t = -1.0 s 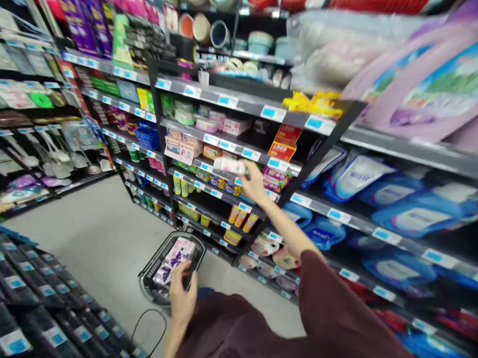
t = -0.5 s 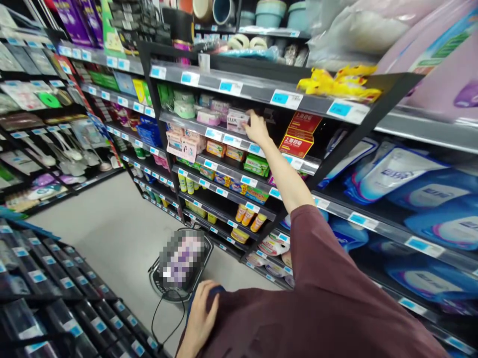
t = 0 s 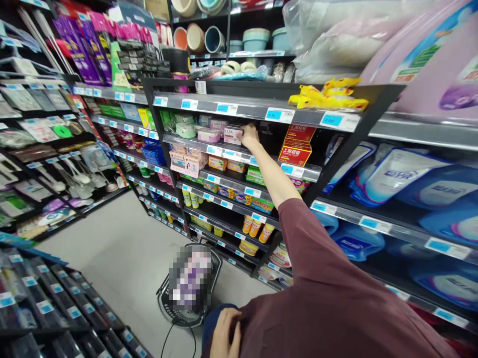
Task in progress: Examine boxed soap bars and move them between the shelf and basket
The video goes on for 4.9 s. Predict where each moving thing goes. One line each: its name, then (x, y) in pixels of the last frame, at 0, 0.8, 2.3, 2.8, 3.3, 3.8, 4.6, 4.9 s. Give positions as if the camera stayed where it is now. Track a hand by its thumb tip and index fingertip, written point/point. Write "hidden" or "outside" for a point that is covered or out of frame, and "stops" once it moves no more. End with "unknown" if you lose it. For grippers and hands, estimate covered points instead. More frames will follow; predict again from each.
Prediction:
pink and white LUX soap box: hidden hidden hidden hidden (205, 268) (206, 268) (211, 311) (214, 321)
left hand: (238, 321)/(243, 318) (229, 317)/(232, 312) (230, 282)/(231, 274) (214, 269)/(211, 264) (211, 267)/(207, 262) (219, 268)/(211, 266) (202, 324)/(204, 323) unknown
right hand: (236, 133)/(240, 129) (233, 155)/(231, 152) (250, 279)/(247, 276) (262, 283)/(259, 281) (267, 297)/(269, 300) (265, 303)/(267, 305) (222, 314)/(215, 304) (223, 323)/(221, 317)

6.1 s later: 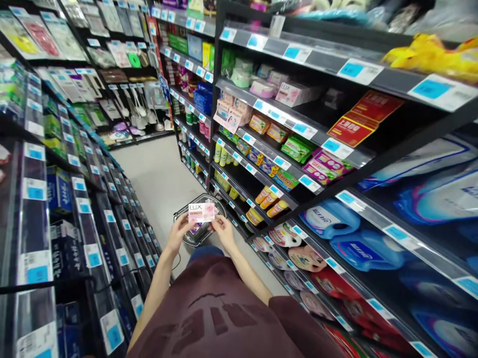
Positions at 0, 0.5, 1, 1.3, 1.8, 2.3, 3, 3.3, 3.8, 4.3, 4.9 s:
left hand: (195, 221)/(194, 213) (190, 219)/(191, 214) (188, 218)/(188, 212) (191, 219)/(191, 213) (195, 220)/(196, 215) (195, 219)/(195, 214) (192, 219)/(192, 215) (189, 219)/(191, 216) (185, 218)/(188, 216) (189, 218)/(194, 220) (192, 220)/(189, 219)
right hand: (213, 219)/(211, 218) (208, 219)/(208, 216) (207, 218)/(206, 215) (210, 220)/(210, 216) (214, 222)/(215, 218) (214, 221)/(215, 218) (213, 221)/(213, 218) (215, 221)/(213, 218) (211, 224)/(213, 216) (206, 229)/(215, 212) (208, 222)/(212, 214)

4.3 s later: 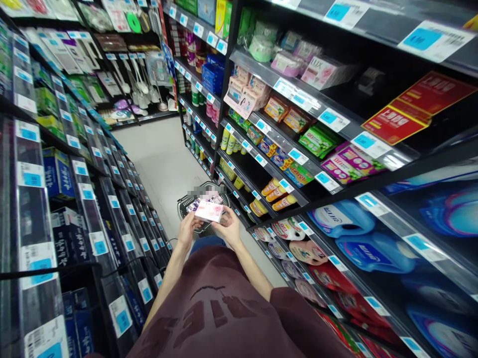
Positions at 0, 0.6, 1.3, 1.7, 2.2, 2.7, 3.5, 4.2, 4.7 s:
left hand: (195, 212)/(200, 214) (199, 214)/(195, 212) (199, 214)/(196, 210) (199, 214)/(197, 209) (198, 216)/(195, 208) (200, 225)/(193, 209) (200, 225)/(194, 209) (205, 223)/(200, 206) (205, 221)/(201, 210)
right hand: (213, 224)/(222, 206) (215, 217)/(219, 208) (215, 217)/(216, 211) (214, 218)/(218, 210) (211, 223)/(217, 207) (212, 223)/(213, 212) (213, 224)/(213, 213) (218, 215)/(218, 208) (223, 212)/(217, 214)

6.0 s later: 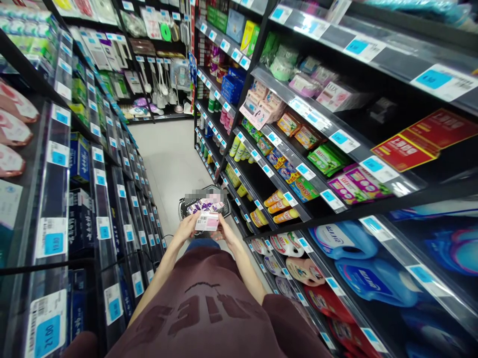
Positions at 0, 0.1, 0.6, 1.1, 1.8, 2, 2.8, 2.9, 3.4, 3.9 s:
pink and white LUX soap box: (207, 222) (207, 222) (209, 218) (207, 222) (273, 159) (331, 116) (331, 89) (332, 88) (333, 87) (328, 93)
right hand: (220, 214)/(209, 224) (220, 214)/(209, 224) (216, 225)/(216, 216) (216, 226)/(218, 217) (279, 169)/(283, 160) (330, 125)/(342, 115) (334, 93)/(351, 85) (335, 92)/(350, 84) (343, 81)/(354, 76) (244, 183)/(235, 177)

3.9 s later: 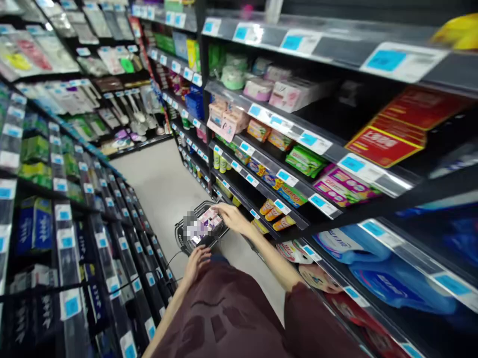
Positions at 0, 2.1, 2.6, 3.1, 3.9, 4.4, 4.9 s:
pink and white LUX soap box: hidden (210, 210) (212, 212) (227, 224) (205, 256) (212, 255) (212, 270)
left hand: (201, 250)/(204, 247) (220, 217)/(215, 213) (217, 212)/(213, 209) (231, 234)/(226, 222) (208, 269)/(197, 249) (203, 275)/(199, 251) (206, 278)/(199, 247)

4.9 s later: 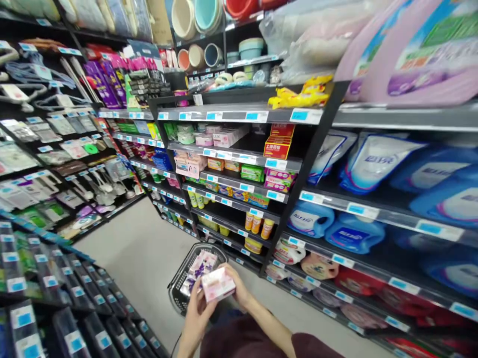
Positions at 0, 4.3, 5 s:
pink and white LUX soap box: (218, 284) (190, 296) (201, 291)
left hand: (215, 294)/(201, 274) (195, 309)/(176, 284) (207, 301)/(182, 279)
right hand: (227, 267)/(221, 270) (243, 248)/(232, 241) (214, 271)/(208, 263)

